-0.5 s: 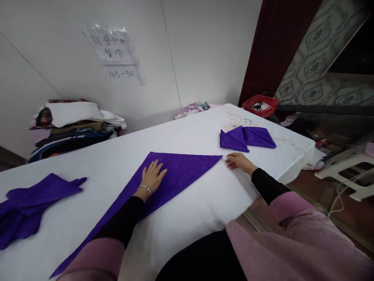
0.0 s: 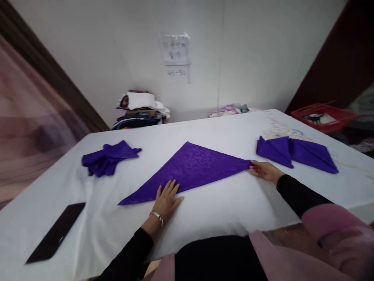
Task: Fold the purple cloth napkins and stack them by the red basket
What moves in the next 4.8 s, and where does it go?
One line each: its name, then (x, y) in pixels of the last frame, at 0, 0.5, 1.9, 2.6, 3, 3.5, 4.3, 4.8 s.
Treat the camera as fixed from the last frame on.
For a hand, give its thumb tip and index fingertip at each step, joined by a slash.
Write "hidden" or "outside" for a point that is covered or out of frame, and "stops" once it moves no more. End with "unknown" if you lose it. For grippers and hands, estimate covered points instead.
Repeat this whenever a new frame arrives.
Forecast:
purple cloth napkin: (188, 168) (195, 168) (183, 166) (178, 173) (177, 173) stops
left hand: (181, 197)/(181, 185) (138, 200)/(131, 194) (129, 198)/(123, 195) (125, 201)/(126, 201) (124, 200)/(126, 201) (126, 201)/(128, 200) (123, 200)/(128, 202) (125, 201)/(130, 203)

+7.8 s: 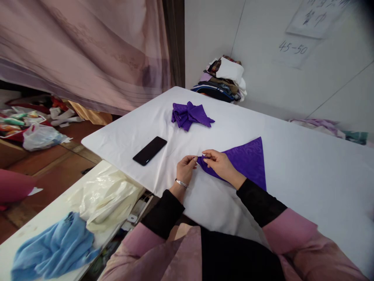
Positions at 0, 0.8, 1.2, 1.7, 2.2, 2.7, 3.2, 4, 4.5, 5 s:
left hand: (198, 157)/(197, 158) (196, 155)/(197, 160) (195, 154)/(197, 158) (196, 156)/(195, 156) (193, 155)/(192, 153) (189, 159)/(189, 158) (189, 159)/(188, 156) (192, 158)/(189, 153) (221, 180)/(217, 164) unknown
right hand: (205, 160)/(201, 155) (200, 160)/(195, 162) (199, 158)/(195, 161) (210, 168)/(205, 161) (251, 199)/(251, 181) (253, 204)/(250, 186) (251, 201)/(247, 181) (221, 194)/(218, 175) (220, 193)/(218, 175) (237, 178)/(236, 163)

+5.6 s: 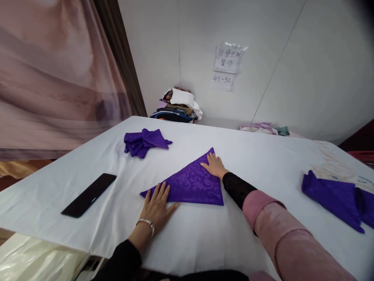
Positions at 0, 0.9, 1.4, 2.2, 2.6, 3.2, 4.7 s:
left hand: (176, 203)/(169, 186) (177, 204)/(170, 186) (178, 202)/(170, 185) (171, 202)/(170, 186) (167, 200)/(170, 190) (208, 219)/(210, 199) (161, 197)/(170, 190)
right hand: (201, 162)/(207, 155) (201, 168)/(206, 158) (208, 206)/(210, 187) (233, 203)/(226, 194) (222, 207)/(215, 204) (223, 206)/(216, 203) (220, 209)/(215, 206)

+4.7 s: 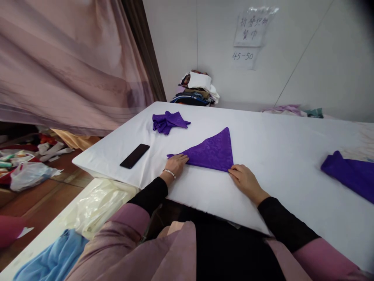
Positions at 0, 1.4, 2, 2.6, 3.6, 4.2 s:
purple cloth napkin: (210, 153) (216, 167) (215, 156) (217, 154) (216, 168) (214, 167)
left hand: (182, 162)/(189, 159) (184, 183)/(194, 186) (212, 133)/(210, 132) (215, 128)/(211, 131) (178, 195)/(180, 195) (196, 179)/(194, 174)
right hand: (231, 173)/(227, 172) (249, 184)/(240, 175) (242, 182)/(239, 179) (242, 180)/(242, 178) (243, 168)/(240, 163) (236, 174)/(232, 163)

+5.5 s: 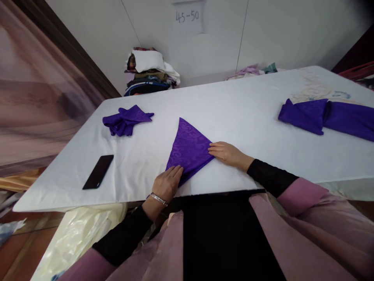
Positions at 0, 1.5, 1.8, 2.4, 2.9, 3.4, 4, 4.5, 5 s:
purple cloth napkin: (189, 148) (209, 120) (210, 121) (209, 121) (208, 121) (209, 122) (209, 123) (205, 120) (205, 120)
left hand: (177, 177)/(186, 171) (189, 138)/(196, 132) (195, 135)/(197, 131) (191, 137)/(196, 135) (191, 140)/(196, 137) (192, 140)/(194, 138) (182, 140)/(189, 139) (212, 144)/(211, 133) (218, 147)/(214, 135)
right hand: (215, 155)/(206, 156) (224, 130)/(221, 126) (223, 134)/(218, 133) (224, 134)/(218, 134) (225, 136)/(218, 136) (224, 143)/(220, 138) (224, 143)/(219, 137) (222, 143)/(218, 136) (213, 139)/(211, 130)

